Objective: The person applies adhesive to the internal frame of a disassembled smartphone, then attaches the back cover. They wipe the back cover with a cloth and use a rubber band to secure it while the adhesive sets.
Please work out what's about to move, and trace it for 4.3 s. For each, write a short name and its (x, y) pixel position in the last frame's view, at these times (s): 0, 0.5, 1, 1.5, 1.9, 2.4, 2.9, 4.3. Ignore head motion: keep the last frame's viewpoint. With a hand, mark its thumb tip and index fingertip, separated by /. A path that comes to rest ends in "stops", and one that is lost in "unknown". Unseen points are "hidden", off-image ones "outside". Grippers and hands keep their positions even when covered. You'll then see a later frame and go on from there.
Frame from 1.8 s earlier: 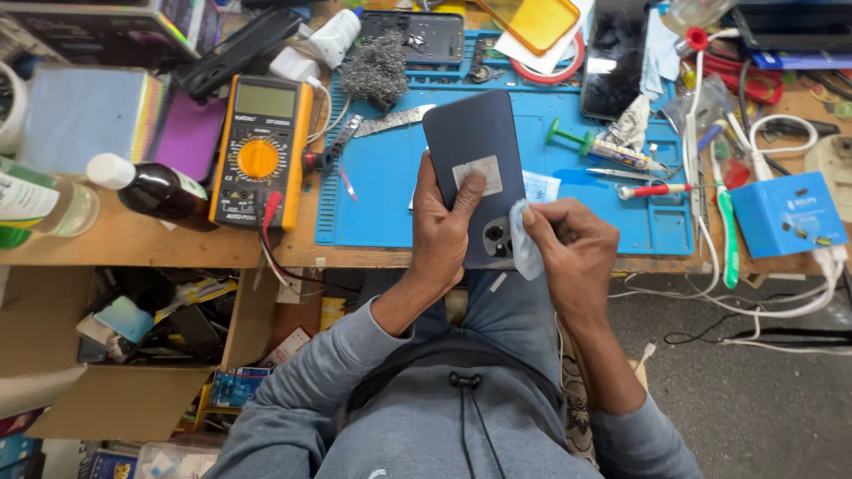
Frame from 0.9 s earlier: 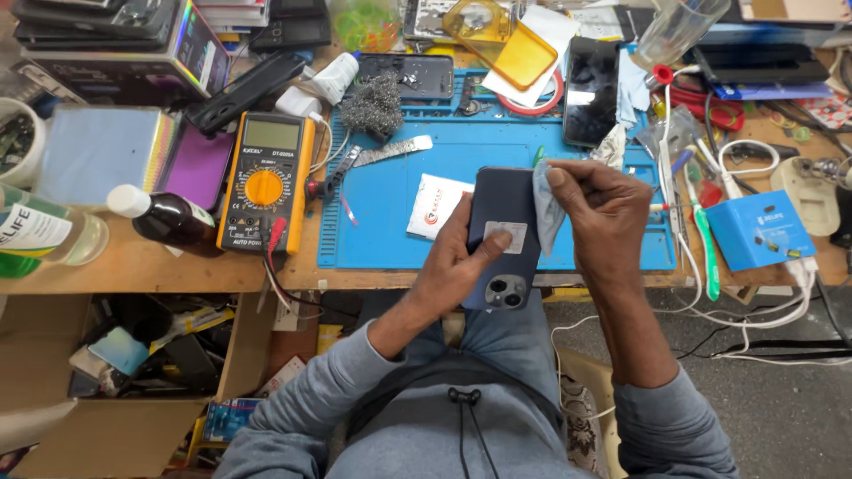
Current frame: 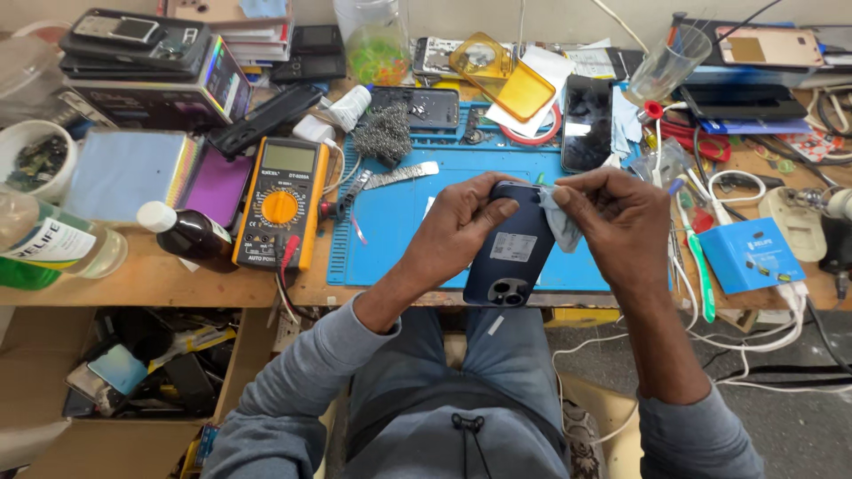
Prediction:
dark blue smartphone: (514, 245) (519, 246) (520, 234) (520, 227) (515, 214) (498, 214) stops
light blue cloth: (559, 220) (560, 208) (555, 222) (547, 228) (540, 241) (534, 247) (551, 217) (552, 194)
left hand: (517, 205)/(528, 195) (517, 208)/(529, 189) (511, 205)/(527, 183) (500, 214)/(516, 201) (489, 223)/(501, 205) (478, 225)/(490, 209) (480, 226)/(490, 209) (489, 222)/(492, 203)
right hand: (557, 193)/(561, 187) (570, 174)/(573, 170) (552, 197)/(556, 181) (542, 207)/(540, 192) (535, 218)/(531, 208) (537, 224)/(534, 207) (558, 185)/(552, 194) (554, 224)/(554, 228)

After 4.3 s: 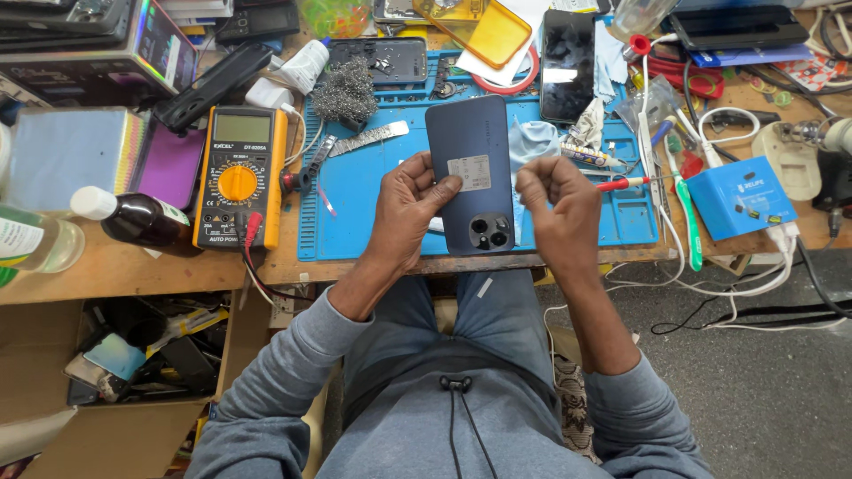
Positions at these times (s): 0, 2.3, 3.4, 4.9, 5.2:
dark blue smartphone: (471, 174) (598, 285) (480, 190) (442, 205) (441, 204)
left hand: (459, 180)/(461, 159) (571, 246)/(575, 233) (451, 182)/(465, 196) (432, 230)/(426, 208) (433, 224)/(420, 197)
right hand: (529, 177)/(529, 181) (632, 286)/(641, 273) (516, 230)/(504, 221) (459, 223)/(466, 213) (460, 218)/(468, 210)

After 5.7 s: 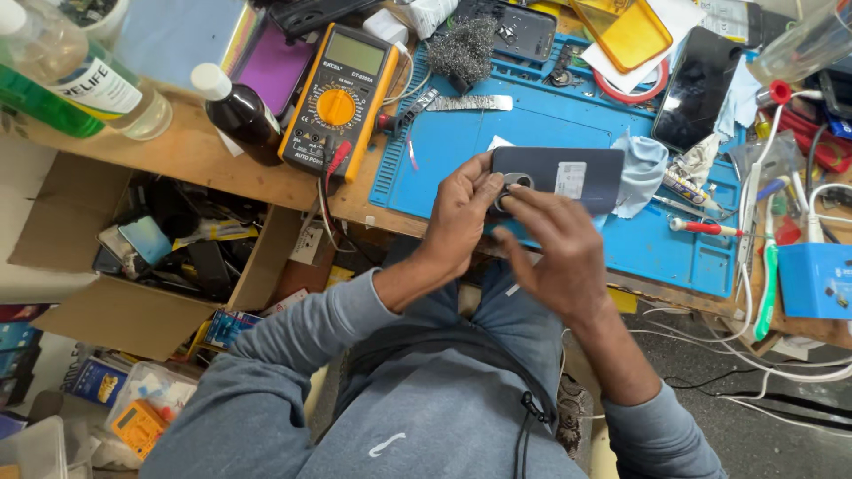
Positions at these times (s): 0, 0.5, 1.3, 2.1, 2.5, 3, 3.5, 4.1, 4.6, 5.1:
dark blue smartphone: (556, 181) (552, 179) (540, 169) (567, 156) (566, 161) (571, 163) (570, 167) (580, 189) (571, 195) (569, 193)
left hand: (504, 175)/(518, 154) (518, 144)/(532, 139) (532, 134)/(540, 124) (556, 121)/(563, 98) (563, 119)/(565, 105) (582, 123)/(576, 106) (589, 128)/(579, 111) (583, 158)/(576, 125) (571, 159)/(566, 134) (570, 150)/(569, 130)
right hand: (509, 225)/(516, 191) (538, 147)/(544, 130) (546, 133)/(558, 124) (626, 125)/(628, 114) (622, 128)/(626, 120) (604, 126)/(616, 119) (598, 128)/(612, 121) (606, 127)/(600, 95) (590, 133)/(586, 126) (589, 134)/(591, 122)

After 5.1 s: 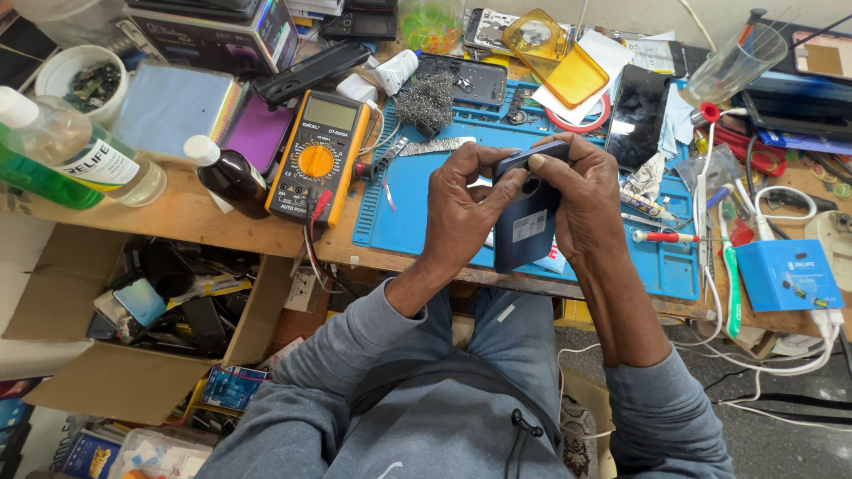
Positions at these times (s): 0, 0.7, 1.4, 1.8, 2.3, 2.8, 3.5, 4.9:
dark blue smartphone: (527, 213) (513, 214) (502, 220) (488, 221) (483, 219) stops
light blue cloth: (582, 182) (582, 182) (582, 182) (582, 182) (582, 182) (582, 182) (544, 268) (539, 269)
left hand: (521, 175)/(518, 159) (517, 150)/(520, 148) (513, 256)/(554, 208) (502, 259)/(542, 216) (496, 258)/(537, 211) (498, 258)/(538, 214) (500, 258)/(536, 208) (501, 261)/(532, 207)
right hand: (536, 161)/(537, 150) (545, 158)/(541, 151) (560, 226)/(552, 229) (550, 236)/(554, 246) (548, 223)/(552, 233) (566, 208)/(566, 207) (551, 249)/(559, 251) (547, 238)/(558, 245)

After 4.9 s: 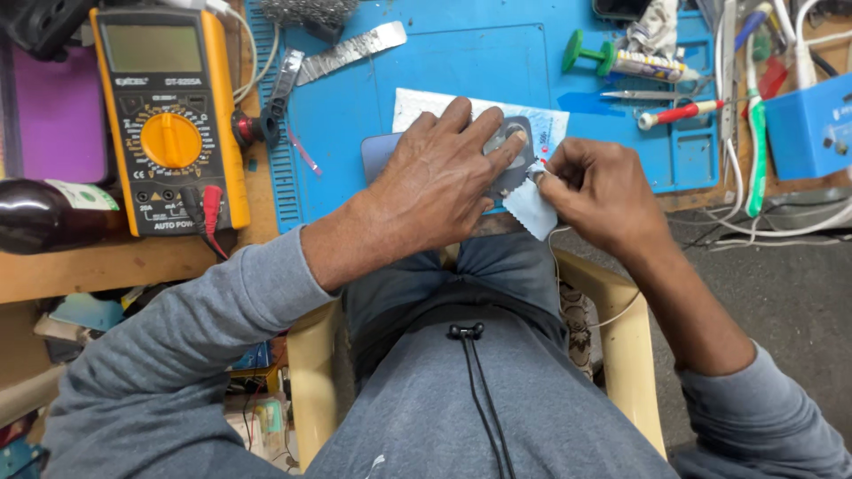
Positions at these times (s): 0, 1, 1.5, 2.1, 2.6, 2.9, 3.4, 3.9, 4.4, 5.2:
dark blue smartphone: (450, 162) (458, 172) (450, 186) (464, 178) (455, 185) (470, 183) (472, 184) (485, 214) (514, 161) (513, 253)
light blue cloth: (532, 205) (513, 131) (493, 168) (503, 155) (489, 158) (442, 196) (442, 153) (629, 143) (635, 118) (635, 118)
left hand: (486, 214)/(516, 134) (490, 215)/(472, 148) (487, 226)/(461, 174) (474, 222)/(468, 158) (424, 234)/(418, 159) (408, 229)/(392, 152) (412, 237)/(388, 146) (451, 252)/(464, 155) (493, 165)/(488, 141) (500, 189)/(507, 181)
right hand: (537, 163)/(551, 166) (508, 111)/(500, 109) (491, 166)/(495, 151) (495, 224)/(495, 175) (462, 260)/(474, 176) (437, 299)/(435, 213) (430, 248)/(432, 164) (605, 175)/(603, 155) (637, 164)/(626, 135) (581, 191)/(555, 192)

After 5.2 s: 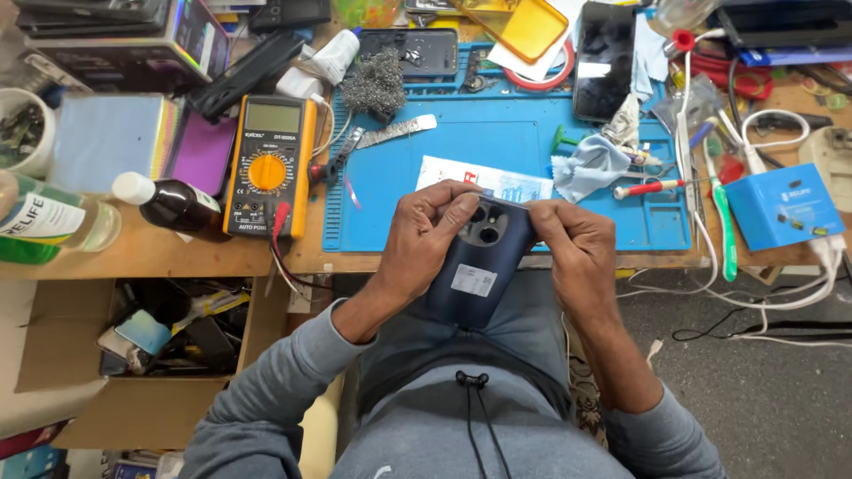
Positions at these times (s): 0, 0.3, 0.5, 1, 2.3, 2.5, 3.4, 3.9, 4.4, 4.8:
dark blue smartphone: (482, 261) (464, 229) (447, 260) (394, 229) (396, 211) (389, 165) (463, 148) (475, 158) (466, 151) (420, 107)
bunch of colored rubber bands: hidden hidden hidden hidden outside (514, 154) (527, 160) stops
yellow-green rubber band: hidden hidden hidden hidden hidden hidden (559, 156) (599, 92) (476, 112) (415, 120)
left hand: (467, 201)/(478, 202) (417, 161)/(443, 153) (417, 189)/(459, 174) (323, 190)/(336, 169) (343, 178)/(354, 163) (329, 133)/(349, 123) (446, 117)/(449, 107) (470, 124)/(464, 107) (478, 135)/(465, 113) (367, 44)/(362, 38)
right hand: (536, 213)/(520, 217) (493, 254)/(483, 238) (480, 261)/(466, 264) outside (445, 6)/outside (513, 156)/(524, 155) (560, 162)/(566, 155) (594, 105)/(585, 59) (470, 154)/(486, 101) (474, 226)/(471, 207)

